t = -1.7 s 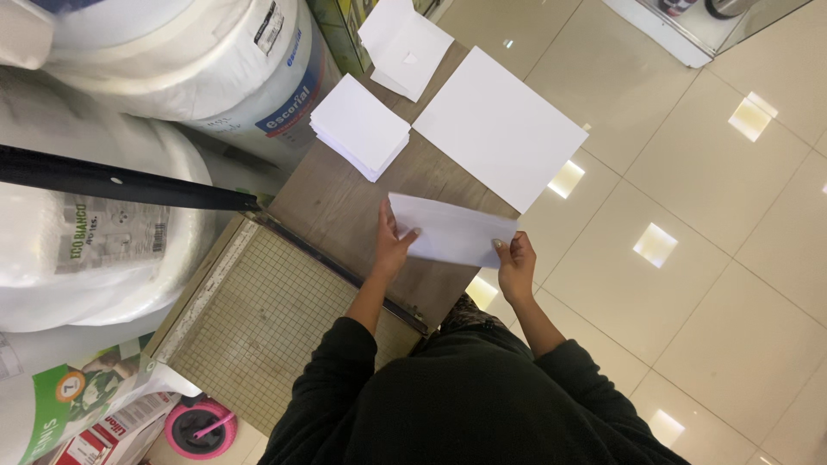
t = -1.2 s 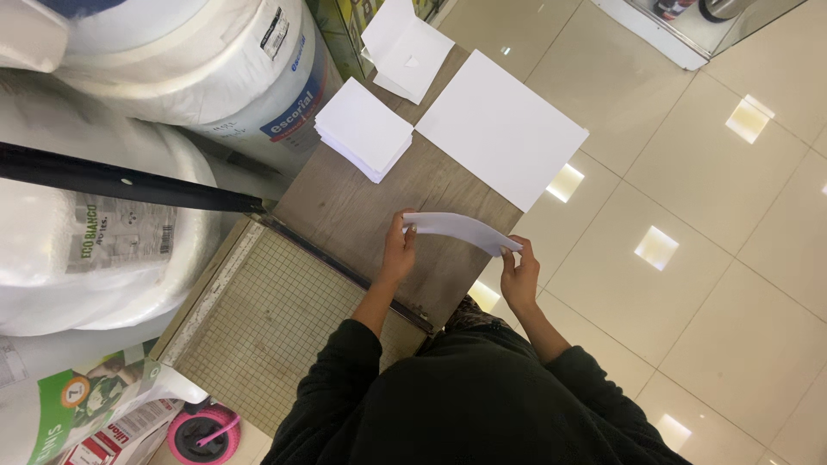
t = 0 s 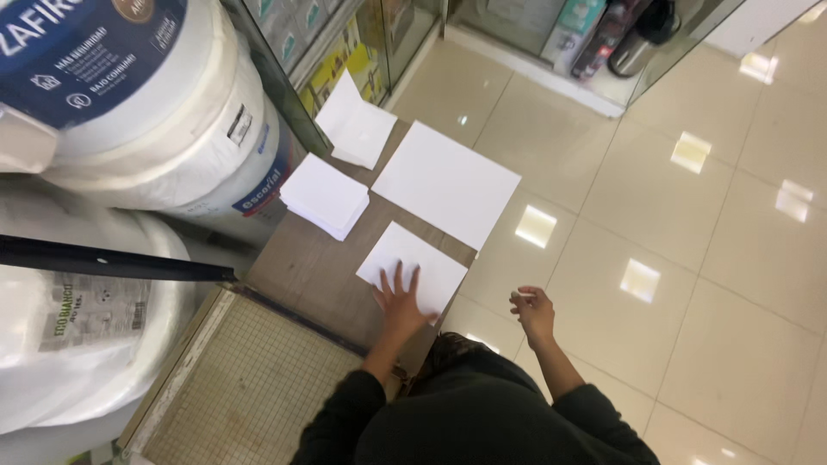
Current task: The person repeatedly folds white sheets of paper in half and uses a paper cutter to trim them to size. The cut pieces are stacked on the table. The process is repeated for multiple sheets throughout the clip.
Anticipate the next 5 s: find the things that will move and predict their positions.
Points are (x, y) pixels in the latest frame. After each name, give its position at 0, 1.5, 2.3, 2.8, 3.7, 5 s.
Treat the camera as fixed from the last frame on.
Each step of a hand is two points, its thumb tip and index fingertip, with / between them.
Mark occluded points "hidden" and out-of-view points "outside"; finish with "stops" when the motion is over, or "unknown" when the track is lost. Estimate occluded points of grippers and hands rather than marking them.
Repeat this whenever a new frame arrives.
white paper sheets: (446, 183) (444, 180) (451, 179) (456, 186) (282, 407) (260, 422)
left hand: (436, 318)/(417, 267) (473, 199)/(468, 204) (478, 192)/(470, 198) (478, 192)/(441, 187) outside outside
right hand: (513, 294)/(519, 289) (504, 185)/(508, 167) (502, 207)/(501, 205) (517, 186)/(509, 174) (332, 327)/(328, 324) (320, 347)/(317, 324)

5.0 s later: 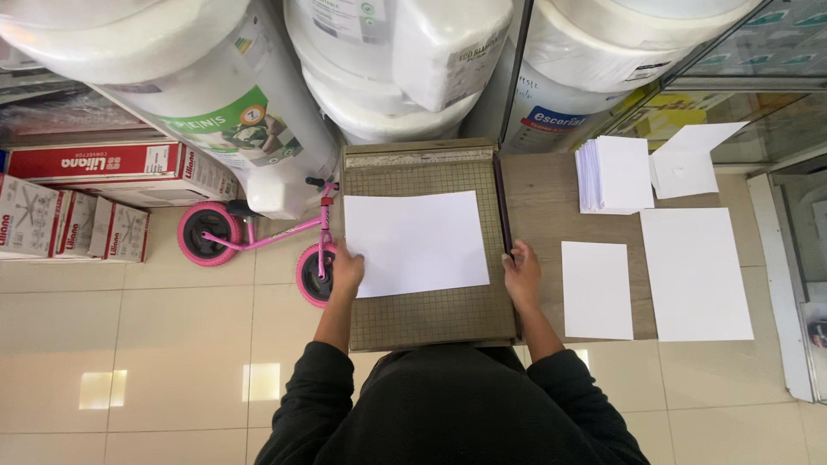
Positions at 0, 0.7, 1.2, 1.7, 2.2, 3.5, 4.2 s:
paper cutter blade arm: (517, 67) (517, 67) (517, 67) (517, 67) (517, 67) (550, 35) (526, 285)
white paper sheets: (416, 243) (499, 210) (504, 203) (502, 205) (501, 206) (492, 213) (505, 218)
left hand: (362, 256)/(346, 234) (438, 218)/(419, 196) (448, 232)/(439, 187) (445, 232)/(437, 188) (446, 232)/(436, 188) (441, 238)/(435, 192) (449, 243)/(439, 198)
right hand: (506, 255)/(518, 241) (560, 217)/(568, 200) (564, 210)/(571, 187) (561, 214)/(568, 191) (560, 214)/(566, 191) outside (530, 396)/(542, 396)

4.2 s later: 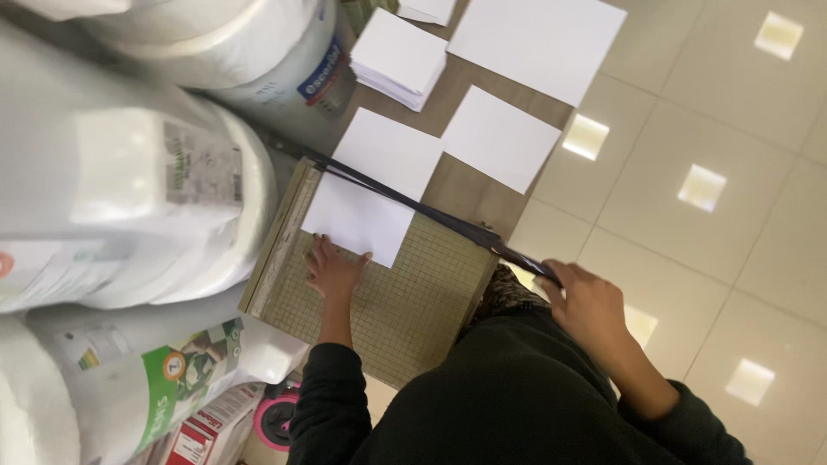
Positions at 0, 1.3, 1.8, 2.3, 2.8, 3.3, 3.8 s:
paper cutter blade arm: (439, 217) hidden (181, 124) stops
white paper sheets: (375, 185) (362, 206) (382, 180) (382, 152) (377, 147) (456, 152) (489, 141)
left hand: (371, 254)/(323, 239) (367, 255)/(322, 237) (386, 213)/(344, 200) (400, 147)/(362, 176) (397, 146)/(362, 173) (442, 162)/(411, 178) (469, 152)/(431, 155)

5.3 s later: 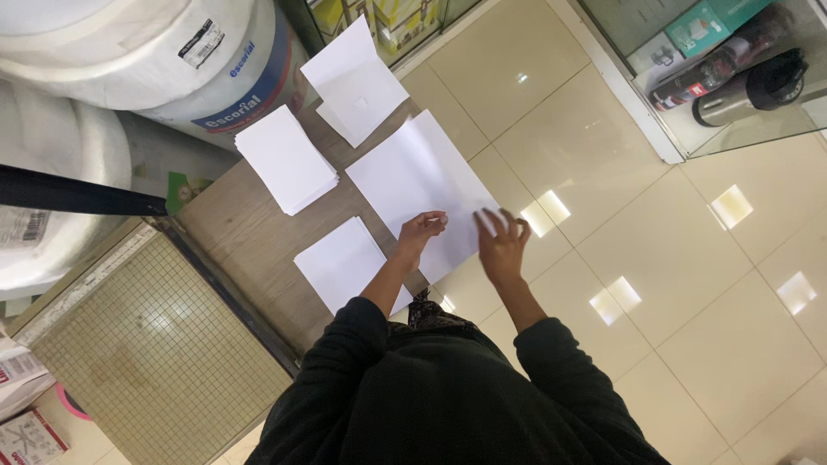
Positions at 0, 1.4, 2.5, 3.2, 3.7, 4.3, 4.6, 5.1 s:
white paper sheets: (424, 194) (419, 196) (416, 201) (415, 201) (417, 198) (417, 194) (353, 254) (181, 361)
left hand: (448, 220)/(444, 213) (450, 218)/(441, 225) (449, 220)/(443, 215) (448, 221)/(443, 216) (444, 220)/(439, 218) (416, 227)/(375, 198) (292, 268)/(214, 222) (123, 416)/(114, 430)
right hand: (483, 228)/(473, 212) (483, 235)/(476, 234) (475, 246)/(464, 246) (476, 245)/(465, 245) (463, 250)/(480, 221) (488, 225)/(481, 212) (443, 228)/(427, 225) (246, 303)/(241, 293)

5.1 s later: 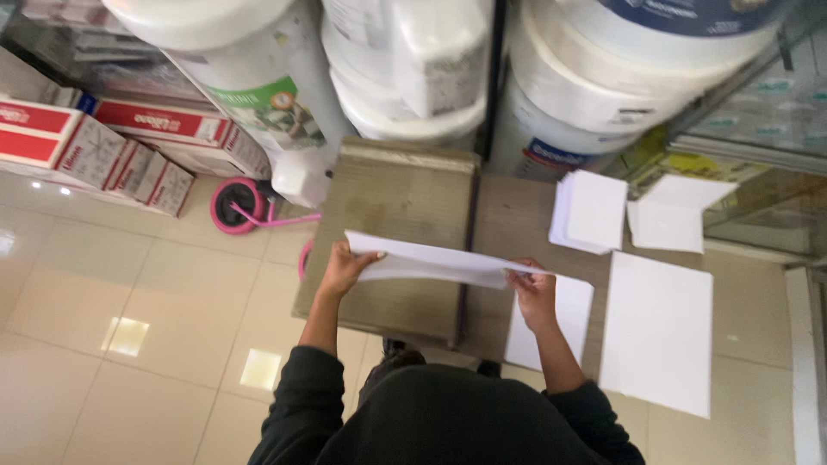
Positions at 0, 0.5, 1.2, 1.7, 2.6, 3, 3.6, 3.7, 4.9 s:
paper cutter blade arm: (494, 78) (494, 78) (494, 78) (494, 78) (494, 78) (494, 78) (494, 78) (494, 78) (457, 286)
white paper sheets: (446, 261) (388, 238) (377, 228) (447, 228) (472, 221) (472, 221) (464, 215) (467, 213) (473, 232)
left hand: (387, 253)/(376, 255) (344, 245)/(340, 234) (321, 228)/(315, 206) (390, 224)/(386, 206) (407, 237)/(413, 195) (407, 239)/(413, 196) (408, 232)/(414, 191) (407, 233)/(413, 189) (413, 251)/(418, 206)
right hand: (507, 271)/(510, 262) (436, 254)/(437, 240) (462, 253)/(477, 244) (501, 247)/(512, 230) (530, 245)/(542, 226) (530, 246)/(542, 226) (529, 75)/(535, 54) outside (429, 383)/(439, 389)

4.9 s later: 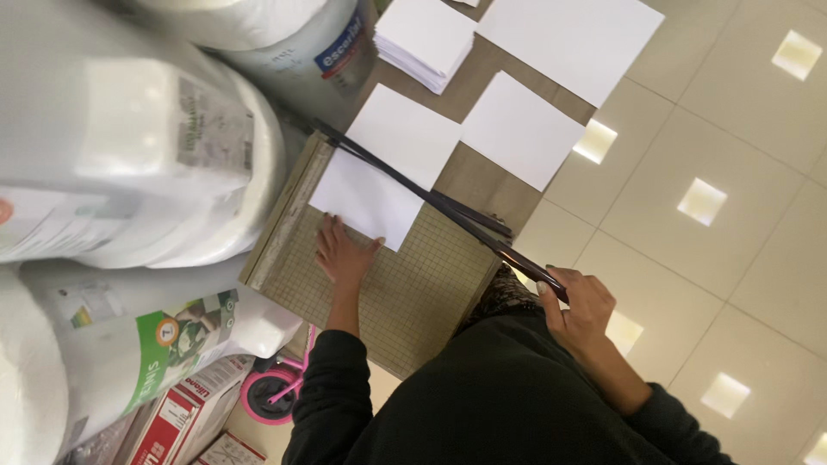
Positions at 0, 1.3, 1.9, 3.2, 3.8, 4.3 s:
paper cutter blade arm: (439, 207) hidden (224, 100) stops
white paper sheets: (385, 167) (370, 186) (399, 139) (469, 118) (505, 136) (497, 137)
left hand: (384, 240)/(334, 217) (376, 241)/(330, 218) (414, 174)/(369, 154) (449, 155)/(434, 144) (501, 159)/(474, 169) (560, 94)/(550, 81)

